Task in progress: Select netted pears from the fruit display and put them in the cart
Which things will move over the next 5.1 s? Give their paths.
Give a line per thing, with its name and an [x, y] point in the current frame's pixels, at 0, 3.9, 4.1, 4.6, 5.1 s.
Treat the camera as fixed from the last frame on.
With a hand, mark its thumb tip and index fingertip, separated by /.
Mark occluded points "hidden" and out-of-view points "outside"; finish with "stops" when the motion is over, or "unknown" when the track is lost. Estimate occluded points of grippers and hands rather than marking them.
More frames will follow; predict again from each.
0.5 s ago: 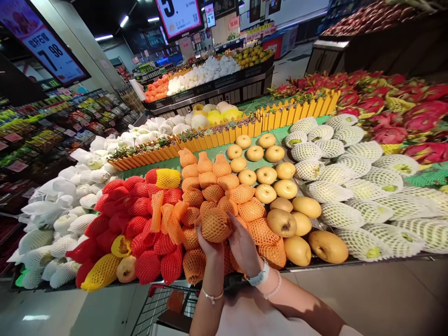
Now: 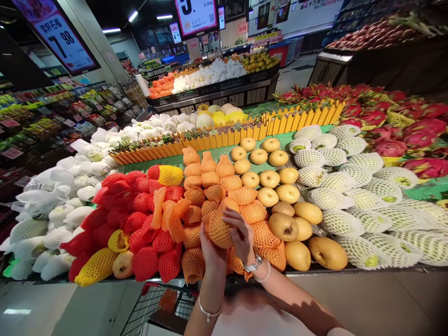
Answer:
pear in orange foam net: [221, 228] [219, 158] [218, 159] [202, 163] [211, 162]
orange foam net sleeve: [175, 220] [175, 220] [175, 220] [175, 220] [191, 226]
right hand: [239, 216]/[234, 208] [214, 153]/[215, 152] [215, 156]/[217, 157] [203, 165]/[201, 161] [193, 219]/[189, 216]

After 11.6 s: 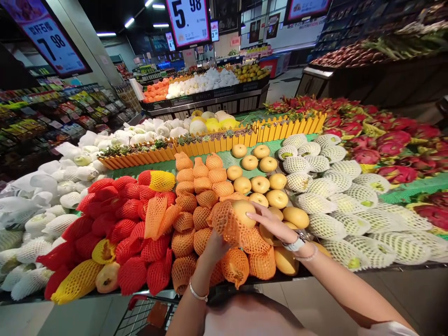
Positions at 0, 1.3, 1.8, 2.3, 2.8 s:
orange foam net sleeve: [227, 222] [230, 227] [226, 235] [222, 227] [242, 232]
round yellow pear: [243, 214] [230, 227] [226, 236] [219, 230] [238, 234]
left hand: [235, 236]/[238, 227] [234, 233]/[226, 219] [227, 233]/[223, 228] [220, 231]/[212, 226] [245, 241]/[236, 230]
right hand: [244, 212]/[238, 204] [256, 203]/[251, 202] [249, 207]/[244, 222] [271, 215]/[260, 211] [271, 235]/[259, 209]

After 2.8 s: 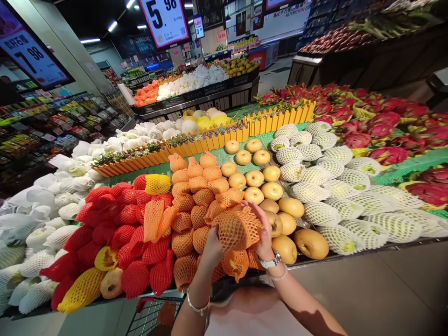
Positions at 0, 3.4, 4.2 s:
orange foam net sleeve: [237, 228] [233, 217] [287, 213]
round yellow pear: [232, 230] [233, 218] [287, 214]
left hand: [240, 236]/[231, 226] [227, 230]/[212, 209] [237, 185]/[243, 173]
right hand: [263, 227]/[251, 204] [240, 210]/[232, 206] [297, 206]/[287, 197]

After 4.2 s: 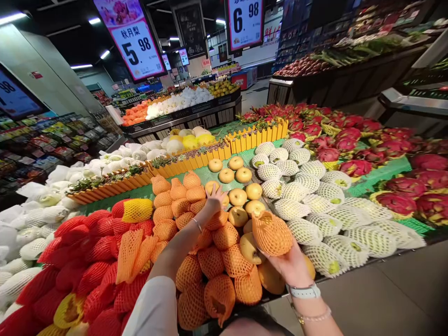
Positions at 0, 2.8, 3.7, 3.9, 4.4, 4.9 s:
orange foam net sleeve: [272, 234] [221, 200] stops
round yellow pear: [272, 235] [221, 201] stops
orange foam net sleeve: [129, 254] [129, 254] [129, 254] [131, 276] [151, 246] [194, 261]
round yellow pear: [222, 199] [206, 183] [203, 193] stops
round yellow pear: [212, 189] [203, 173] stops
left hand: [223, 205]/[228, 193] [211, 187]/[216, 178] [139, 239]/[135, 234] [138, 244]/[132, 250] [121, 237]/[120, 242] [172, 266]/[172, 263]
right hand: [279, 228]/[269, 218] [235, 190]/[233, 189] [258, 212]/[255, 208] [253, 224]/[251, 219] [215, 258]/[213, 254] [216, 260]/[223, 278]

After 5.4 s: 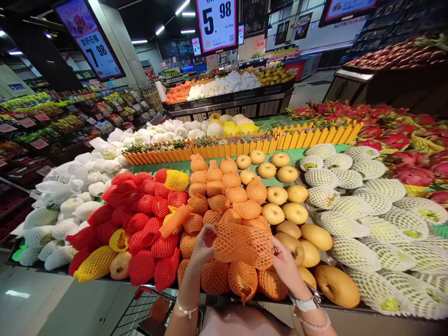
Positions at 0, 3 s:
orange foam net sleeve: [243, 245] [316, 251]
left hand: [223, 244]/[213, 237] [248, 163]/[251, 168]
right hand: [259, 246]/[257, 249] [306, 246]/[299, 227]

